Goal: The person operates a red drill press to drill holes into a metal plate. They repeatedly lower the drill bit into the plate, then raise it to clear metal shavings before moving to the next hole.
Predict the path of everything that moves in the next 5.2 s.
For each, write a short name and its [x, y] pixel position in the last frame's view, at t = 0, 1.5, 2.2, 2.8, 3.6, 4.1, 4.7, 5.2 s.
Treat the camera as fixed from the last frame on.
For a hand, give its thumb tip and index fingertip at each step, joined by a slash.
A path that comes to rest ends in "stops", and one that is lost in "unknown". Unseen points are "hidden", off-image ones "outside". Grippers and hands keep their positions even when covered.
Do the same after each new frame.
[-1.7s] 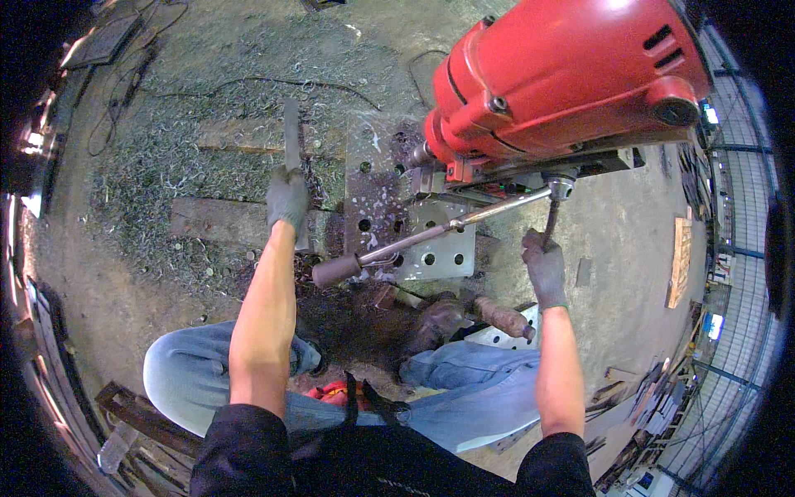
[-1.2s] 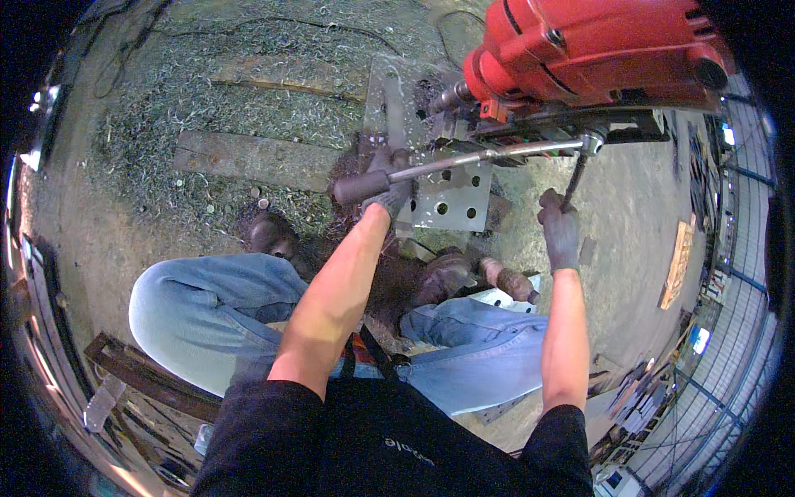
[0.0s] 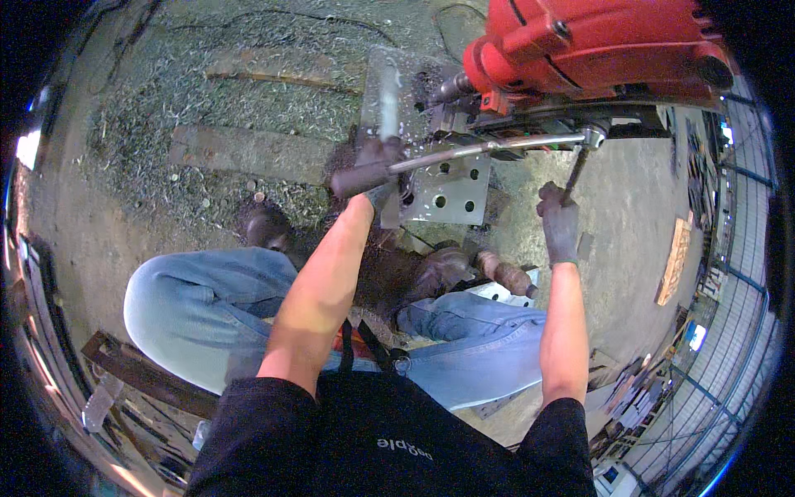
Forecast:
flat metal strip: [389, 114] [424, 136] [303, 113] [297, 125] stops
drill feed handle: [522, 143] [520, 140] [517, 129] [485, 114] [490, 156] [493, 167] [487, 161] [492, 169]
red magnetic drill press: [584, 56] [584, 56] [584, 56] [584, 56] [553, 64] [558, 75] [532, 63] [552, 78]
left hand: [393, 136]/[399, 140] [420, 167]/[416, 177] [341, 162]/[322, 145] [385, 149]/[382, 134] [402, 119]/[401, 104] [394, 116]/[397, 107] [402, 110]/[398, 100] [393, 115]/[393, 107]

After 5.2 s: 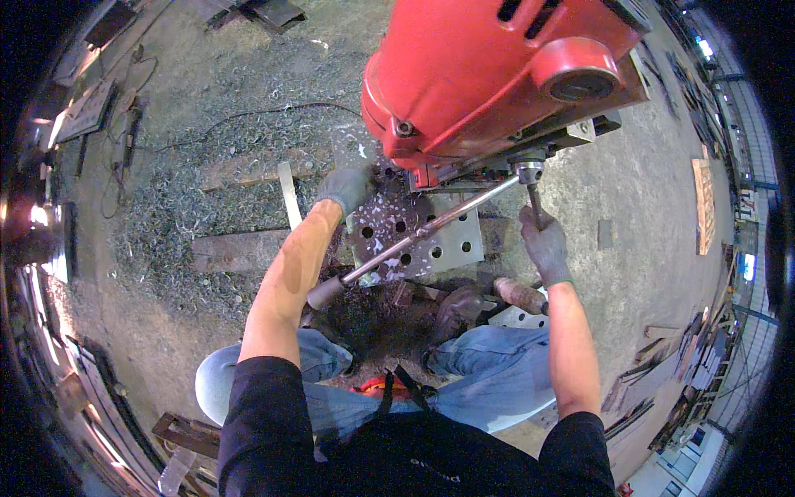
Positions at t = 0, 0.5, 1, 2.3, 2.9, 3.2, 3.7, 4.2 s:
plastic coolant bottle: [520, 296] [520, 296] [520, 296] [520, 296] [540, 281] [548, 275] [619, 357] [420, 346]
drill feed handle: [472, 203] [478, 205] [469, 181] [594, 285] [601, 319] [585, 336] [548, 376] [589, 375]
red magnetic drill press: [497, 87] [505, 92] [475, 91] hidden [482, 230] stops
left hand: [368, 182]/[367, 173] [357, 174]/[353, 163] [366, 235]/[362, 224] [290, 292]/[385, 212] [668, 300]/[645, 248] [681, 326]/[657, 265] [616, 408]/[633, 301] [545, 390]/[554, 276]
right hand: [523, 212]/[528, 221] [524, 214]/[527, 218] [545, 208]/[556, 215] [366, 354]/[364, 286] [512, 300]/[531, 293] [510, 291]/[528, 286] [672, 333]/[664, 289] [421, 305]/[405, 308]

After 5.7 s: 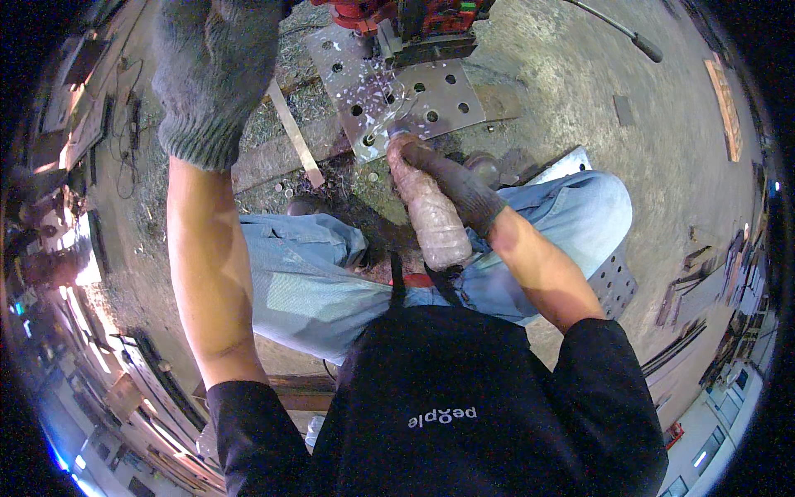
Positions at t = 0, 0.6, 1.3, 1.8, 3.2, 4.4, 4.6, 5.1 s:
drill feed handle: [602, 17] [606, 15] [608, 14] [373, 11] outside [316, 64] [363, 52] [487, 42]
left hand: outside outside outside [314, 71]/[312, 60] [176, 53]/[266, 19] [311, 66]/[300, 76] outside [313, 89]/[297, 87]
right hand: [411, 149]/[393, 155] [411, 144]/[394, 152] [410, 149]/[394, 161] [407, 146]/[395, 166] [401, 156]/[393, 172] [409, 147]/[395, 158] [399, 163]/[392, 169] [418, 141]/[402, 147]

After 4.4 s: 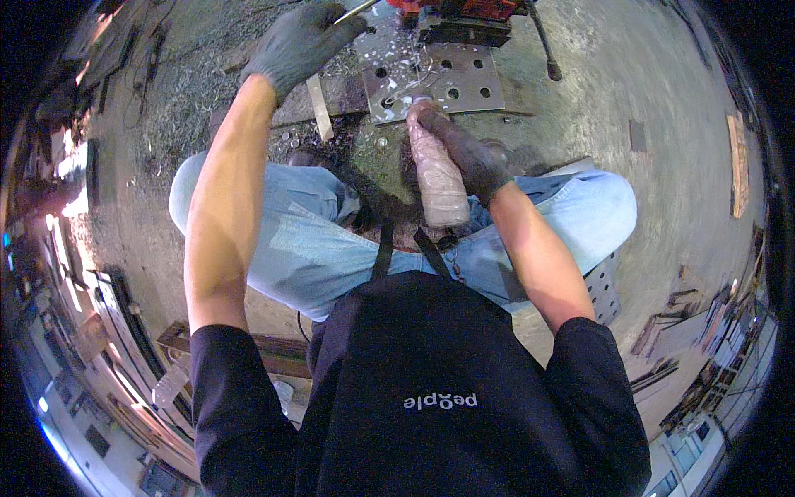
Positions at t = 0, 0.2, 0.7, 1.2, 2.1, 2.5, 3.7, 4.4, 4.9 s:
plastic coolant bottle: [436, 165] [431, 171] [444, 165] [439, 168] [434, 165] [435, 167] [441, 160] [455, 189] [463, 207]
drill feed handle: [358, 10] [406, 7] [526, 22] [369, 18] [366, 22] [380, 10] outside outside outside
left hand: [353, 10]/[338, 19] outside [350, 30]/[334, 28] [364, 31]/[347, 36] [370, 34]/[349, 37] [367, 35]/[346, 39] [385, 49]/[382, 48] [394, 52]/[400, 58] [387, 53]/[391, 58]
right hand: [428, 110]/[411, 118] [414, 123]/[406, 130] [437, 107]/[419, 112] [429, 115]/[414, 118] [426, 112]/[406, 123] [426, 113]/[409, 127] [449, 113]/[430, 125] [451, 107]/[439, 115] [445, 134]/[445, 126]

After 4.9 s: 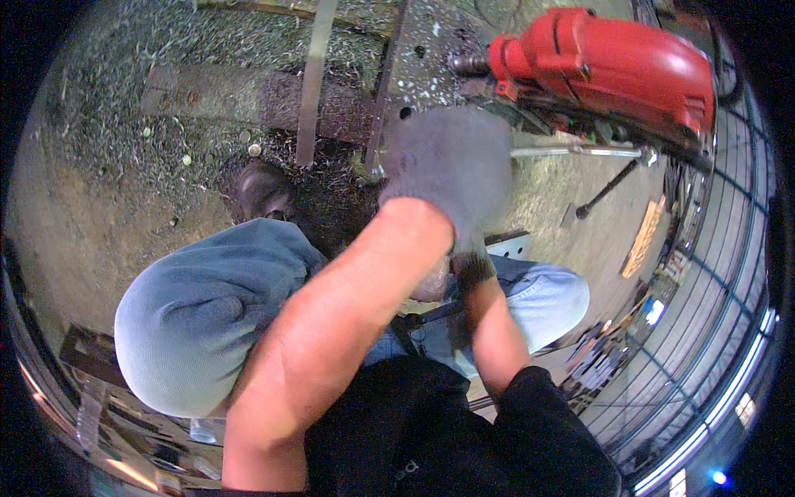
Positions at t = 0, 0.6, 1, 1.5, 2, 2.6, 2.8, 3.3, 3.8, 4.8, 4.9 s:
plastic coolant bottle: [431, 283] [420, 240] [436, 243] [431, 239] [428, 240] [433, 243] [427, 238] stops
drill feed handle: [578, 152] [500, 98] [494, 82] [491, 85] [487, 85] [512, 102] [556, 114] [561, 123] stops
left hand: [484, 157]/[474, 152] [467, 121]/[429, 103] [462, 110]/[420, 90] [463, 113]/[422, 95] [461, 115]/[421, 88] [468, 123]/[434, 107] [470, 129]/[439, 115] [478, 141]/[447, 124] stops
right hand: [437, 205]/[433, 191] [435, 194]/[414, 181] [461, 197]/[423, 189] [451, 190]/[421, 186] [447, 190]/[417, 183] [448, 194]/[420, 184] [443, 190]/[415, 182] [445, 195]/[423, 181] [449, 196]/[425, 181] [443, 200]/[423, 186] [450, 196]/[423, 183]

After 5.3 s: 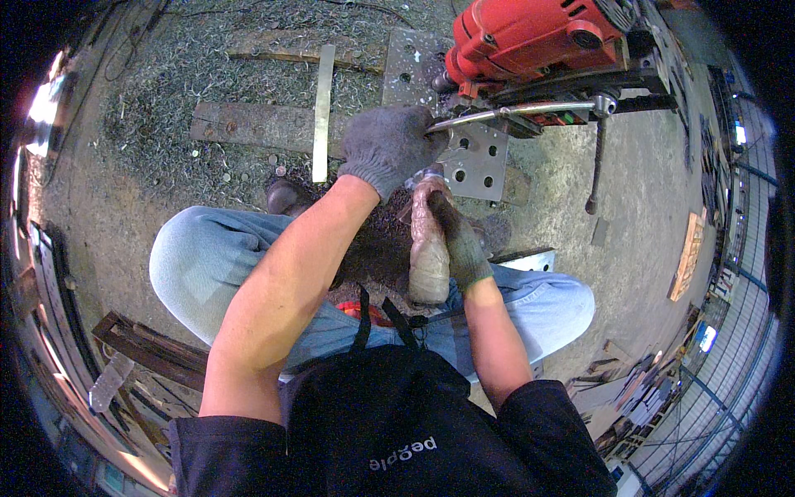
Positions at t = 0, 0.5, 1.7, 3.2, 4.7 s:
drill feed handle: [524, 108] [523, 109] [451, 94] stops
left hand: [444, 140]/[418, 134] [442, 139]/[417, 133] [425, 122]/[395, 116] [423, 120]/[393, 106] [425, 123]/[394, 114]

